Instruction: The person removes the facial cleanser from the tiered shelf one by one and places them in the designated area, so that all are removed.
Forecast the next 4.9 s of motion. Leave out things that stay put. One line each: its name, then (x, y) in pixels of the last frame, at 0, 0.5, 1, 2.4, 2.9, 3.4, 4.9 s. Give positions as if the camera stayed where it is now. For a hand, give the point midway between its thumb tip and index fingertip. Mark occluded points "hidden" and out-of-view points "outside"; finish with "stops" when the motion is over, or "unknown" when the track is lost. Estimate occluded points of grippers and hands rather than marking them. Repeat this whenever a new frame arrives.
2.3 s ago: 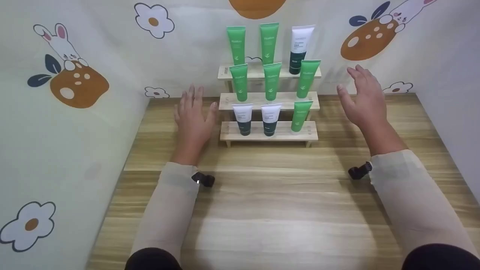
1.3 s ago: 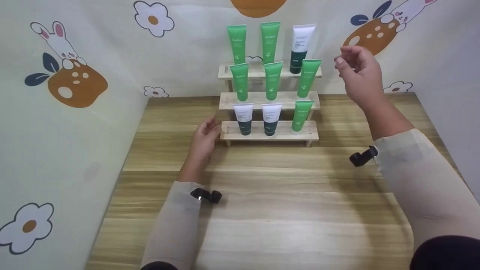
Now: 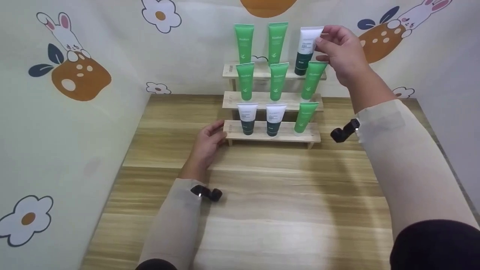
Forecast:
white and dark green cleanser tube: (306, 50) (311, 50) (335, 54) (342, 106) (340, 111) (335, 115) (335, 115)
right hand: (315, 38) (319, 39) (345, 39) (345, 92) (341, 98) (342, 104) (344, 78)

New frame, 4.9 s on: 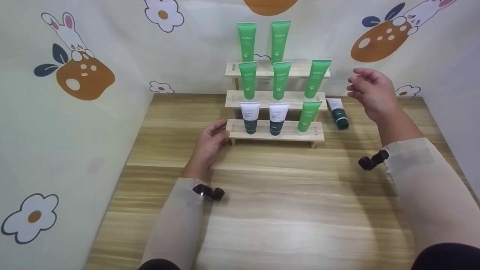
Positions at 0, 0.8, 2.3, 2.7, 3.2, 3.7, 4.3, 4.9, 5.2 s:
green cleanser tube: (279, 43) (279, 43) (279, 43) (291, 43) (319, 45) (344, 49) (358, 76) (363, 100) (363, 107)
right hand: (348, 76) (333, 40) (281, 30) (294, 30) (326, 29) (358, 32) (370, 60) (370, 83) (367, 91)

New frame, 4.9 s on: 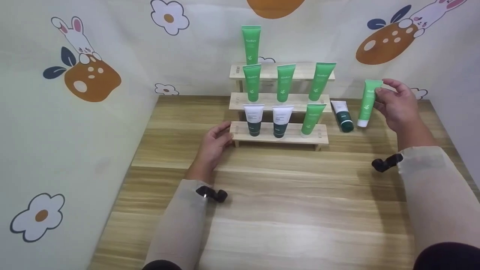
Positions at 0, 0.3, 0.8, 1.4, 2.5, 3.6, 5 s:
green cleanser tube: (368, 103) (368, 110) (365, 114) (362, 116) stops
right hand: (375, 85) (372, 94) (369, 99) (367, 103) (366, 106) (363, 76) (282, 44)

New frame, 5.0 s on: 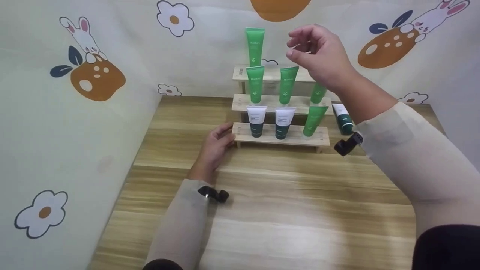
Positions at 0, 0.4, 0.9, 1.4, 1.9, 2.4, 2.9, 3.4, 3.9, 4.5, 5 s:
green cleanser tube: (255, 49) (255, 49) (255, 49) (258, 51) (289, 43) (331, 42) (366, 64) (381, 102) (387, 112) (386, 118) (382, 121)
right hand: (286, 47) (271, 39) (261, 37) (263, 39) (298, 26) (346, 24) (382, 46) (392, 83) (396, 94) (391, 101) (386, 104)

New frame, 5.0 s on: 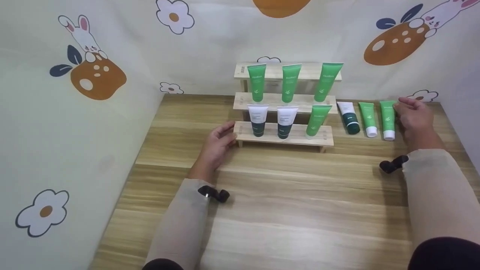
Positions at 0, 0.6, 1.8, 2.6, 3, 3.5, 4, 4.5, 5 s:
green cleanser tube: (326, 83) (326, 83) (326, 83) (326, 83) (326, 83) (326, 83) (328, 83) (349, 85) (380, 93)
right hand: (393, 102) (393, 109) (392, 98) (356, 86) (340, 83) (337, 74) (336, 71) (360, 71) (392, 78)

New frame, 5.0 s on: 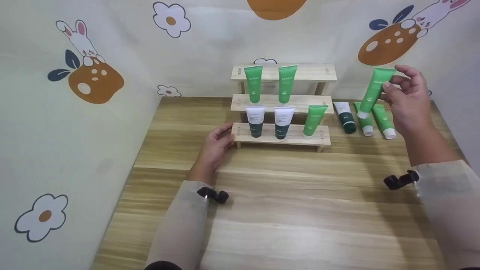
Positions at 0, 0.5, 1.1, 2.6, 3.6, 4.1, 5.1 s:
green cleanser tube: (373, 92) (400, 101) (411, 109) (399, 120) stops
right hand: (386, 77) (413, 84) (422, 93) unknown

